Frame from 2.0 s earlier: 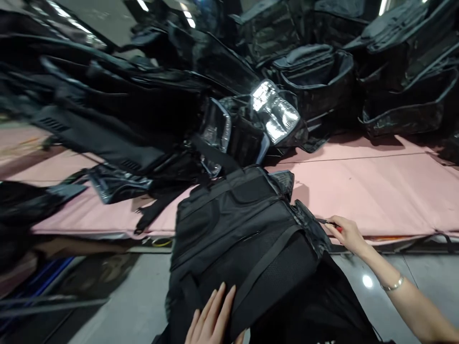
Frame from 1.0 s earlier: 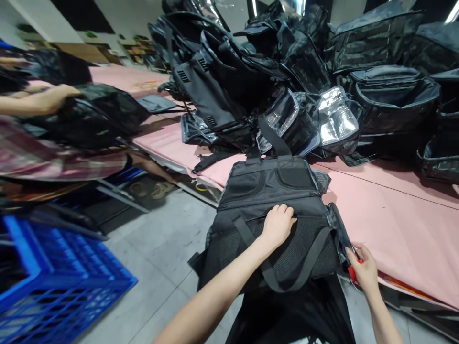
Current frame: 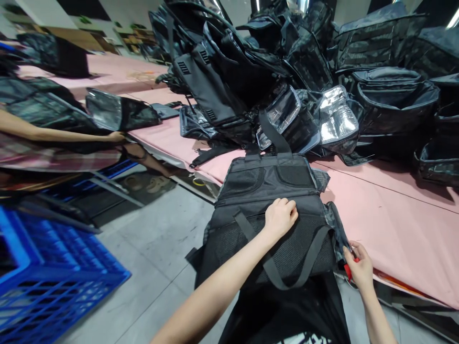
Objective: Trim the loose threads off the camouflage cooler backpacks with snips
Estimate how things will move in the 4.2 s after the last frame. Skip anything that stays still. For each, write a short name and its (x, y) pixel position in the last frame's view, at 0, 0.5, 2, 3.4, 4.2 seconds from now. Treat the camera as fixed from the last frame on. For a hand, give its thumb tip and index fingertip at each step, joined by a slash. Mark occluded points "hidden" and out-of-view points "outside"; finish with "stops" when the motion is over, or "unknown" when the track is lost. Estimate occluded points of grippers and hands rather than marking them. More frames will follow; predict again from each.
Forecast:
camouflage cooler backpack: (269, 222) (271, 222) (271, 219) (273, 217) (282, 220)
red-handled thread snips: (350, 265) (352, 261) (327, 275) (346, 283) (356, 228)
left hand: (293, 208)/(292, 214) (204, 222)/(206, 230) (304, 279)/(307, 277) (213, 265)/(221, 263) (212, 242)/(221, 235)
right hand: (344, 249)/(347, 244) (346, 248)/(349, 244) (325, 284)/(323, 270) (348, 264)/(343, 260) (345, 221)/(343, 214)

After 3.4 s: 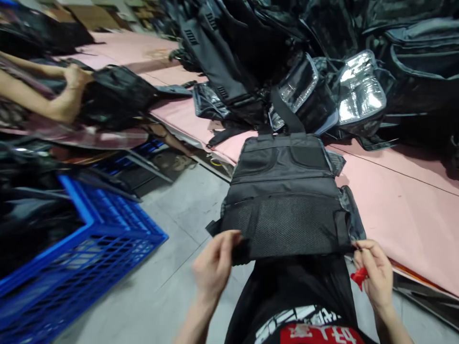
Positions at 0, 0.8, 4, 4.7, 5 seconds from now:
camouflage cooler backpack: (287, 199) (295, 202) (343, 196) (364, 202) (349, 188)
red-handled thread snips: (360, 269) (373, 216) (417, 277) (427, 292) (417, 272)
left hand: (230, 238)/(237, 237) (228, 217)/(236, 211) (304, 264)/(311, 243) (296, 199)/(294, 207) (291, 179)/(288, 189)
right hand: (363, 252)/(358, 246) (362, 208)/(359, 201) (408, 261)/(403, 246) (422, 273)/(414, 262) (414, 255)/(409, 247)

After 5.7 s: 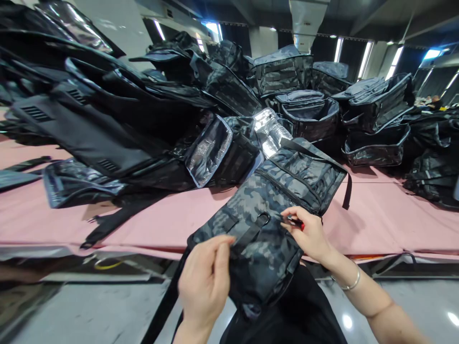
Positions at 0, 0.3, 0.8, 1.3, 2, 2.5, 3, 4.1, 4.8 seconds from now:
camouflage cooler backpack: (269, 220) (269, 220) (273, 213) stops
red-handled thread snips: (295, 223) (294, 211) (292, 222) (284, 226) (285, 229) (295, 214) (297, 216) (312, 214) (312, 219)
left hand: (227, 247)/(233, 243) (247, 216)/(252, 208) (268, 217)/(265, 220) (260, 218)/(257, 225) (259, 219)/(257, 226) (261, 218)/(261, 218) (257, 214)/(254, 220) (276, 219)/(277, 224) (252, 236)/(252, 243)
right hand: (288, 225)/(283, 218) (288, 212)/(287, 205) (286, 221)/(285, 219) (279, 229)/(280, 224) (280, 231)/(280, 227) (291, 219)/(291, 212) (291, 218)/(293, 211) (303, 217)/(303, 211) (307, 222)/(306, 214)

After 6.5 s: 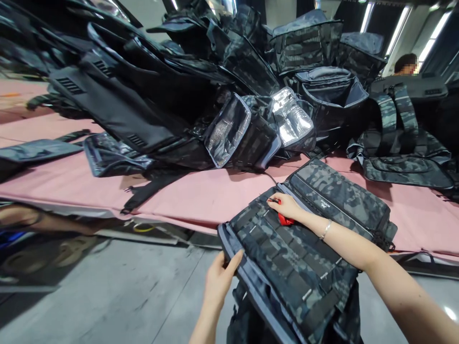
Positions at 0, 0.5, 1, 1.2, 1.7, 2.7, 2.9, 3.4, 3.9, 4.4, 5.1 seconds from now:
camouflage cooler backpack: (308, 239) (313, 243) (312, 239) (313, 242) (312, 246) (312, 247) (313, 248) (313, 248) (313, 245) stops
red-handled thread snips: (282, 212) (283, 213) (283, 211) (272, 214) (266, 224) (265, 225) (265, 224) (265, 224) (279, 210) (284, 208) (271, 212)
left hand: (244, 251)/(239, 253) (253, 214)/(250, 213) (242, 235)/(238, 235) (242, 230)/(239, 232) (245, 232)/(243, 235) (245, 232)/(243, 234) (245, 233)/(243, 234) (243, 233)/(241, 235) (251, 229)/(253, 239) (258, 213)/(259, 217) (254, 218)/(254, 218)
right hand: (269, 203)/(268, 203) (270, 203)/(269, 202) (274, 199)/(270, 201) (267, 217)/(265, 211) (262, 227)/(261, 224) (264, 227)/(262, 225) (263, 226)/(262, 226) (264, 225)/(262, 224) (273, 207)/(272, 207) (276, 203)/(277, 201) (273, 215)/(272, 212)

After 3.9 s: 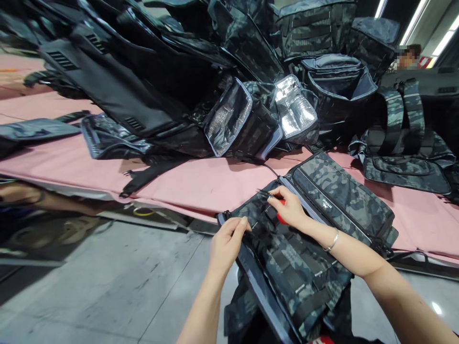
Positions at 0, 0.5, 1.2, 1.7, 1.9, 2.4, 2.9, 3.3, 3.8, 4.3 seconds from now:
camouflage cooler backpack: (308, 241) (306, 238) (305, 240) (310, 236) (310, 236) (310, 231) (306, 230) (308, 226) (304, 221) (296, 211)
red-handled thread snips: (276, 204) (281, 201) (268, 205) (275, 197) (312, 179) (364, 223) (338, 217) (345, 221) (349, 263) (335, 236)
left hand: (246, 221)/(248, 230) (254, 205)/(255, 208) (250, 210)/(250, 209) (244, 207)/(242, 210) (233, 214)/(230, 217) (279, 244)/(277, 239) (319, 288)/(319, 281) (325, 288)/(321, 288) (332, 299)/(330, 303) (294, 260)/(286, 268)
right hand: (270, 200)/(269, 199) (274, 196)/(275, 194) (269, 207)/(269, 205) (272, 196)/(271, 197) (306, 170)/(306, 168) (350, 218)/(349, 212) (331, 220)/(331, 219) (339, 220)/(338, 214) (342, 259)/(336, 254) (328, 238)/(329, 223)

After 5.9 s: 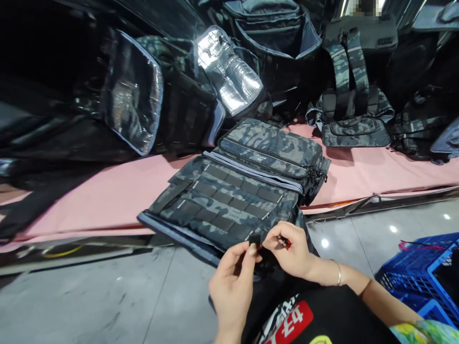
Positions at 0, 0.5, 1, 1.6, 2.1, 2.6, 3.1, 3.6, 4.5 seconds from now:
red-handled thread snips: (283, 242) (275, 236) (277, 235) (282, 233) (293, 225) (293, 231) (292, 217) (286, 218) (293, 186)
left hand: (252, 249)/(249, 247) (245, 248)/(243, 248) (250, 249)/(247, 248) (255, 250)/(250, 248) (270, 260)/(262, 258) (272, 230)/(267, 232) (259, 213)/(262, 216) (259, 215)/(259, 221) (270, 196)/(271, 201)
right hand: (268, 243)/(268, 251) (273, 239)/(269, 232) (273, 237)/(269, 236) (278, 234)/(274, 233) (283, 226)/(284, 216) (284, 227)/(284, 218) (289, 220)/(289, 213) (281, 218)/(282, 217) (291, 187)/(291, 187)

